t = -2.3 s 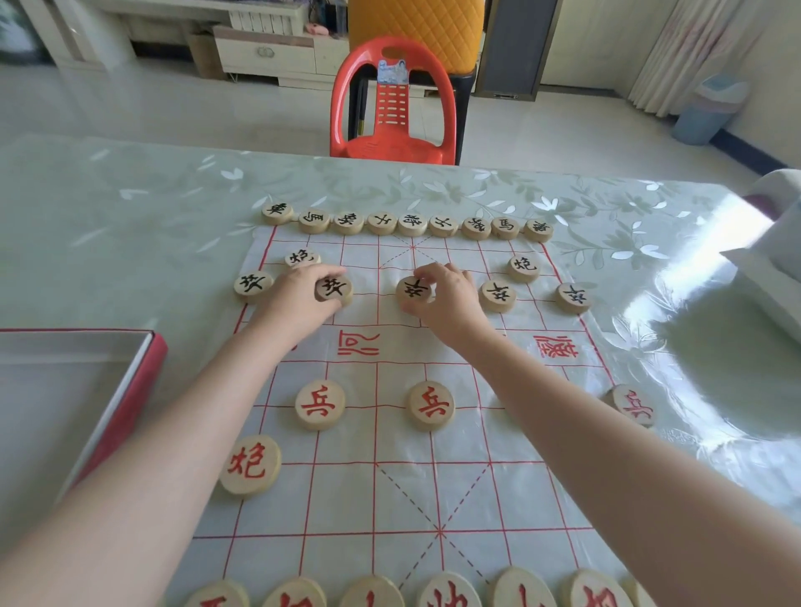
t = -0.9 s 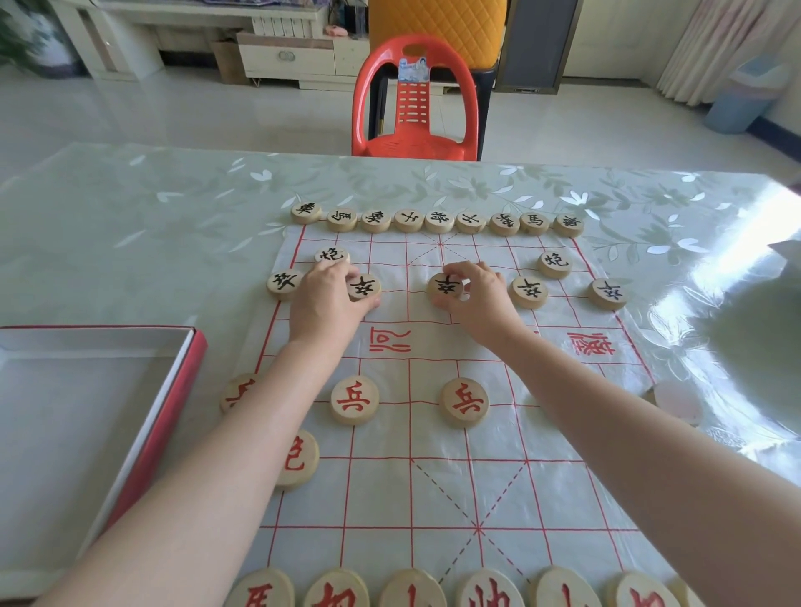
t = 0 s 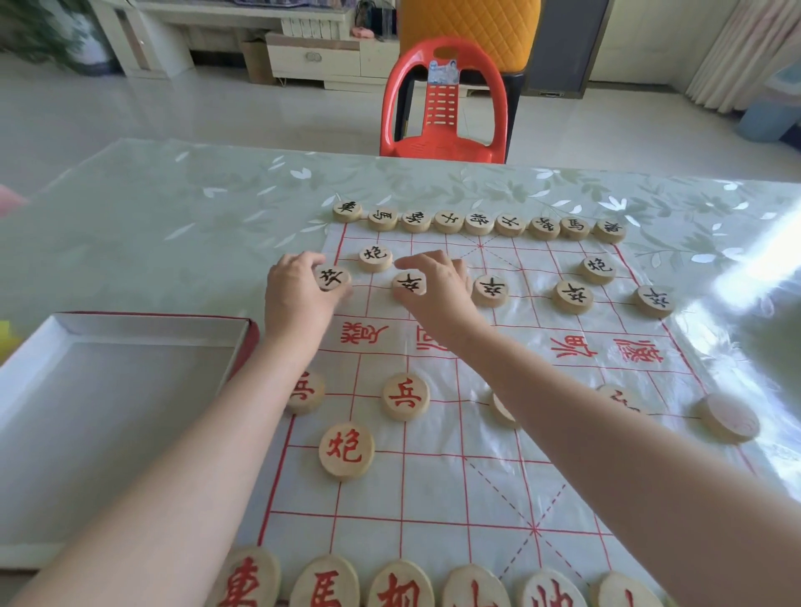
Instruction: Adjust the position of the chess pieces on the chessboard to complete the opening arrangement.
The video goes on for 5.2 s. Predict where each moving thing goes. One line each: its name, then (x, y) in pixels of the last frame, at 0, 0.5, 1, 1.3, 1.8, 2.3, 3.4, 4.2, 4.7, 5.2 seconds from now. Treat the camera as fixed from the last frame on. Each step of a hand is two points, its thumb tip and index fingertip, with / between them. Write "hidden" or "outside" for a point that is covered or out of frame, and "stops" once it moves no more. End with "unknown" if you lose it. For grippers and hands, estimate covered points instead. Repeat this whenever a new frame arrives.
left hand: (350, 281)/(322, 257) (336, 283)/(353, 253) (354, 281)/(334, 245) (345, 284)/(341, 253) (335, 294)/(335, 249) (340, 293)/(334, 252) (339, 293)/(333, 258) (487, 314)/(485, 283) (521, 307)/(516, 279) (508, 306)/(502, 278)
right hand: (396, 283)/(396, 259) (363, 254)/(376, 229) (360, 257)/(368, 223) (356, 259)/(374, 240) (357, 259)/(377, 234) (364, 264)/(380, 240) (360, 264)/(381, 240) (566, 256)/(571, 244) (574, 260)/(611, 272) (582, 256)/(608, 248)

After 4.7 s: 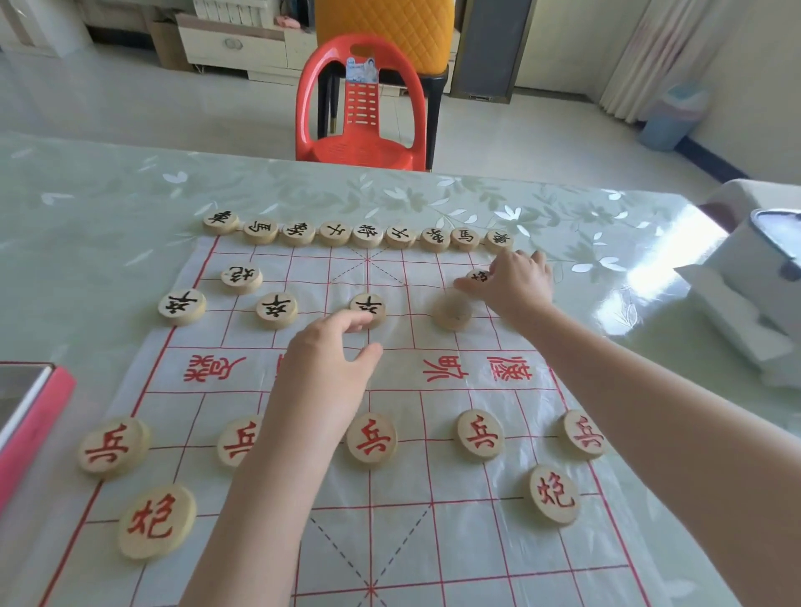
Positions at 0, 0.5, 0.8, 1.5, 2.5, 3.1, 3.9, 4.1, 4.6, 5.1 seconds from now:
wooden black chariot (車) piece: (222, 220) (222, 220) (222, 220) (222, 220) (222, 220) (217, 220) (210, 205) (221, 226) stops
left hand: (376, 335)/(375, 304) (361, 335)/(358, 303) (350, 333)/(348, 302) (347, 331)/(345, 300) (191, 216)/(209, 183) (230, 225)/(232, 201) (234, 200)/(215, 197) (230, 206)/(212, 209) (219, 234)/(226, 199) (224, 236)/(228, 199)
right hand: (456, 275)/(494, 286) (463, 270)/(493, 260) (477, 277)/(478, 267) (466, 291)/(478, 267) (280, 222)/(262, 189) (245, 230)/(261, 212) (251, 232)/(258, 208) stops

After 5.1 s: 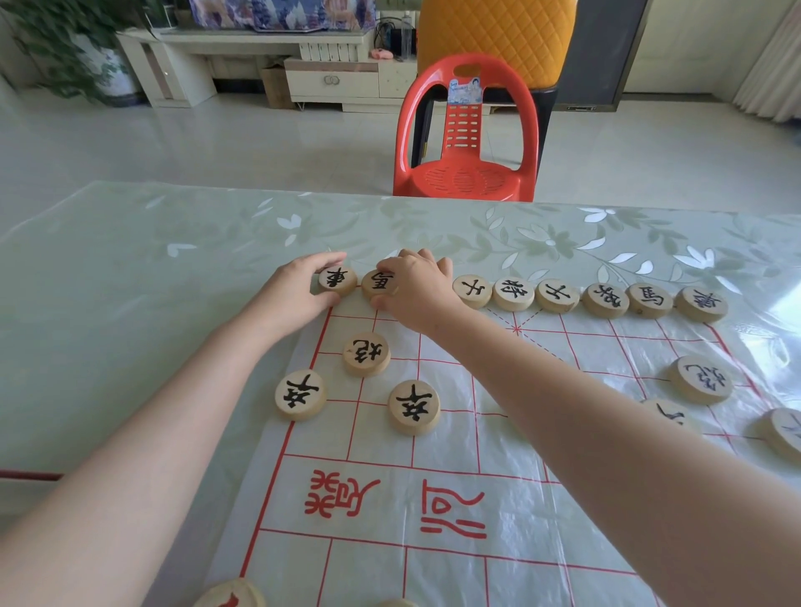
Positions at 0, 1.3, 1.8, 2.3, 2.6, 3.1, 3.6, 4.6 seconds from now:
left hand: (341, 293)/(346, 249) (439, 290)/(435, 253) (433, 283)/(442, 249) (446, 289)/(434, 259) (444, 292)/(428, 251) (440, 297)/(436, 257) (442, 296)/(428, 255) (513, 296)/(540, 268)
right hand: (371, 292)/(378, 258) (454, 293)/(482, 266) (464, 293)/(468, 252) (453, 299)/(463, 267) (448, 302)/(468, 264) (457, 294)/(467, 262) (456, 298)/(469, 270) (547, 298)/(549, 263)

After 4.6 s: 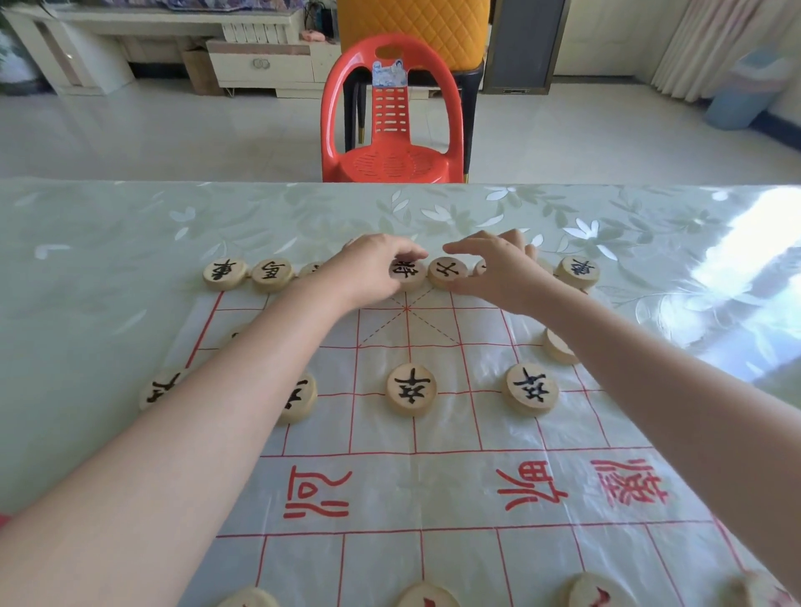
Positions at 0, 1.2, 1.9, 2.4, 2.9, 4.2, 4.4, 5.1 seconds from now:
left hand: (403, 276)/(430, 246) (418, 275)/(417, 234) (421, 275)/(413, 238) (418, 272)/(417, 239) (415, 280)/(418, 236) (471, 268)/(471, 235) (495, 262)/(518, 236) (526, 258)/(510, 234)
right hand: (435, 275)/(441, 242) (438, 281)/(442, 250) (431, 283)/(451, 253) (433, 275)/(442, 251) (437, 276)/(446, 251) (540, 261)/(536, 229) (534, 274)/(523, 234) (519, 273)/(532, 239)

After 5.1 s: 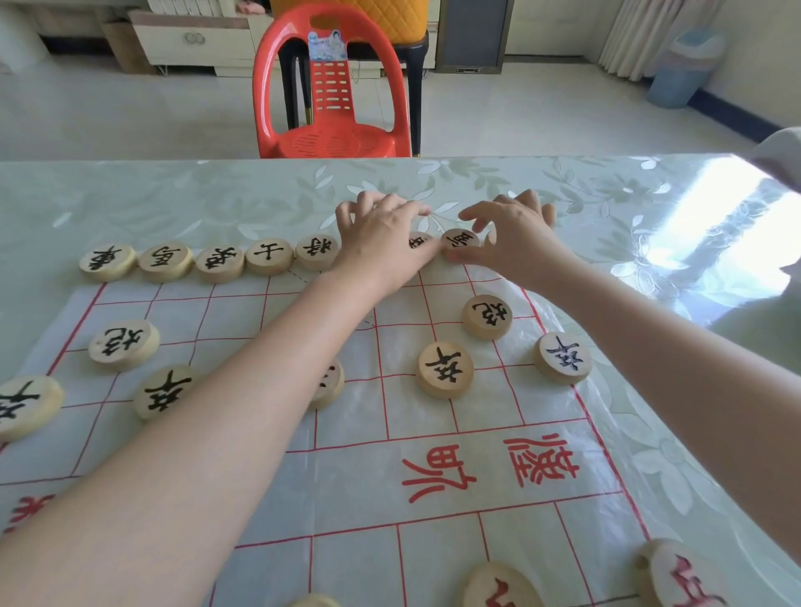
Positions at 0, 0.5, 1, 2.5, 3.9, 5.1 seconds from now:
left hand: (447, 231)/(432, 207) (436, 247)/(422, 213) (436, 249)/(417, 224) (419, 237)/(423, 196) (415, 273)/(424, 241) (406, 280)/(417, 240)
right hand: (442, 247)/(457, 211) (437, 245)/(454, 210) (444, 251)/(456, 210) (449, 244)/(456, 222) (488, 254)/(504, 219) (460, 248)/(463, 203)

